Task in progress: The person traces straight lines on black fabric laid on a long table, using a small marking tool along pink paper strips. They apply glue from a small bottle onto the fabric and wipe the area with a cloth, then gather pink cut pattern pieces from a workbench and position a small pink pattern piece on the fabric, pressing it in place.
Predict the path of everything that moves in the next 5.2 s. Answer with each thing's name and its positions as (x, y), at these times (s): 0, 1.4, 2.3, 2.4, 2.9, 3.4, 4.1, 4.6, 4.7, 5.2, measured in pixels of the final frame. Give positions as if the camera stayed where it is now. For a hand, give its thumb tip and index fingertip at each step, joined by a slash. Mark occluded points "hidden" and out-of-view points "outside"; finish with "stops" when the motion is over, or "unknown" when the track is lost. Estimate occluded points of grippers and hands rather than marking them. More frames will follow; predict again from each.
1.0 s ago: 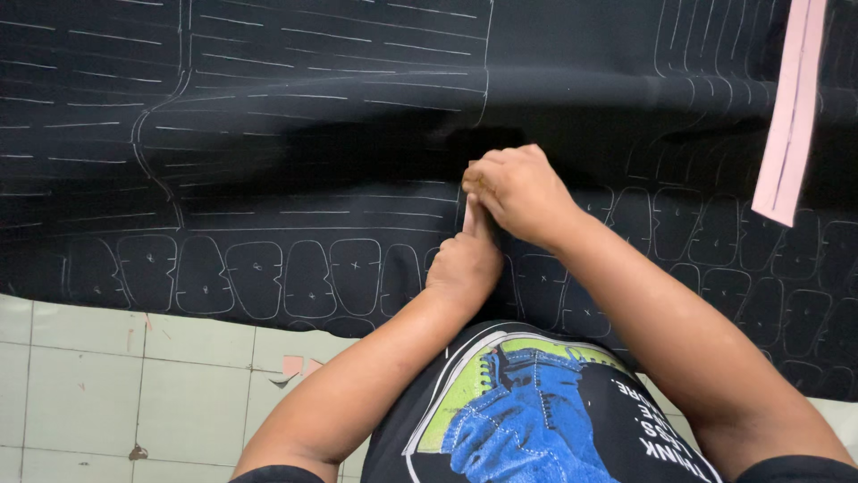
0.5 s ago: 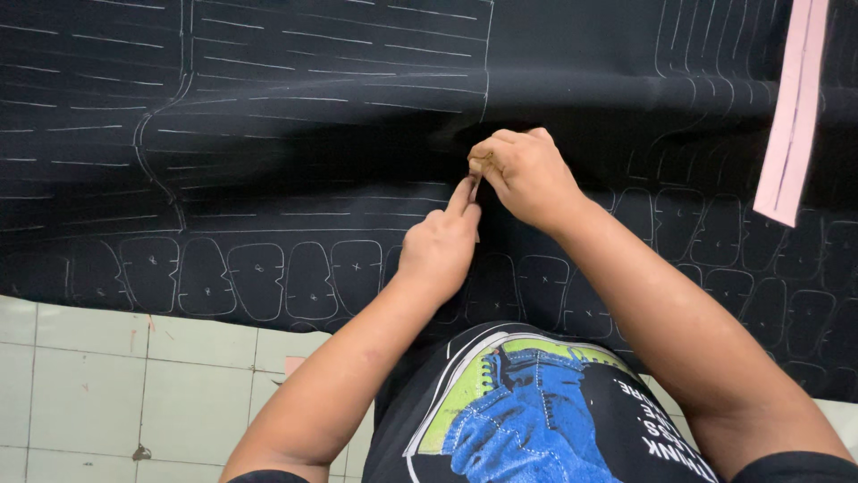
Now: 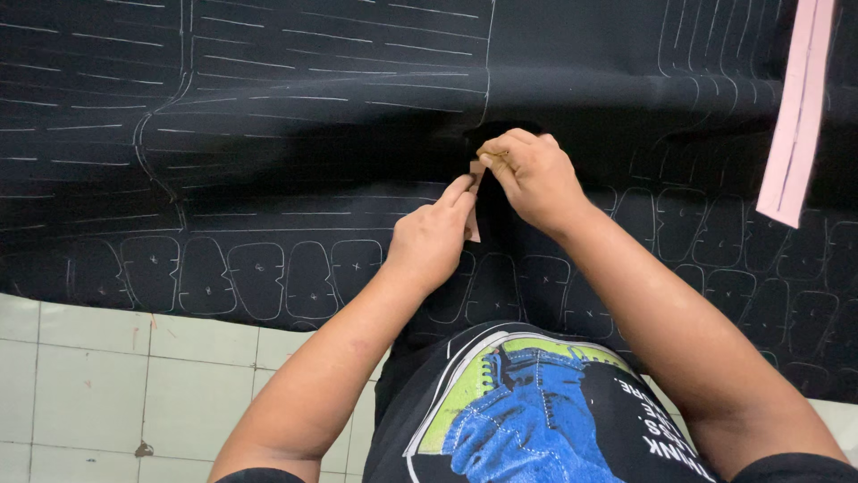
thin marking tool: (480, 161) (483, 248) (473, 229) (468, 233) hidden hidden hidden hidden hidden hidden
left hand: (462, 227)/(469, 193) (466, 224)/(466, 213) (471, 245)/(472, 200) (472, 245)/(473, 191) (465, 243)/(471, 174) (468, 247)/(475, 184) (477, 251)/(483, 190) (469, 236)/(482, 192) (472, 239)/(482, 192) (476, 247)/(485, 211)
right hand: (488, 156)/(483, 152) (491, 260)/(488, 248) (489, 232)/(486, 227) (482, 233)/(480, 231) (504, 191)/(501, 189) (505, 248)/(502, 217) (496, 258)/(496, 216) stops

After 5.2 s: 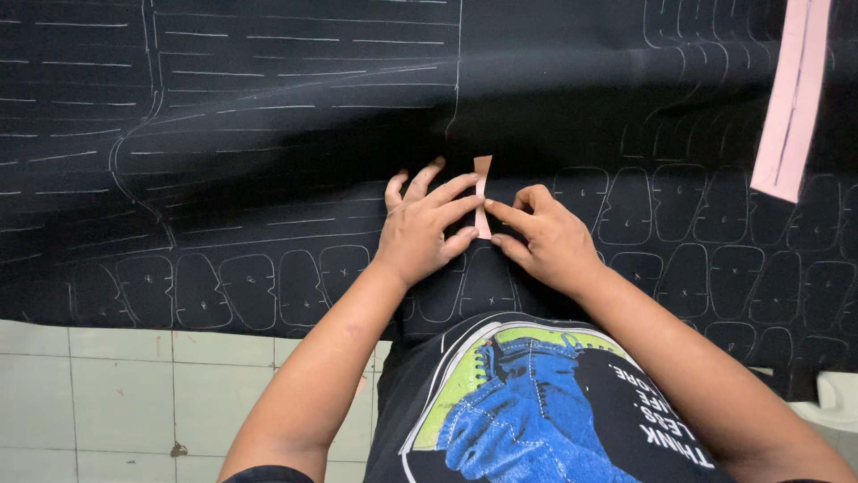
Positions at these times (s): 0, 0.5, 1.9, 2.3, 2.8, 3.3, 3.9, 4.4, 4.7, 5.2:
small pink pattern piece: (481, 197) (483, 198) (486, 199) (487, 197) (486, 199) (486, 199) (486, 200) (484, 203) (502, 200) (501, 202)
thin marking tool: hidden hidden (499, 167) (502, 239) (492, 244) (490, 204) (537, 225) hidden hidden hidden
left hand: (474, 234)/(480, 197) (477, 232)/(482, 199) (481, 227)/(481, 210) (481, 225)/(483, 207) (476, 225)/(481, 211) (487, 237)/(486, 199) (481, 233)/(488, 184) (467, 225)/(477, 192) (492, 230)/(496, 193) (491, 232)/(493, 198)
right hand: (496, 242)/(490, 204) (512, 202)/(505, 185) (508, 179)/(506, 169) (515, 251)/(512, 242) (506, 259)/(496, 247) (497, 215)/(493, 204) (529, 229)/(525, 200) (511, 248)/(513, 206) (509, 253)/(513, 207) (512, 247)/(507, 215)

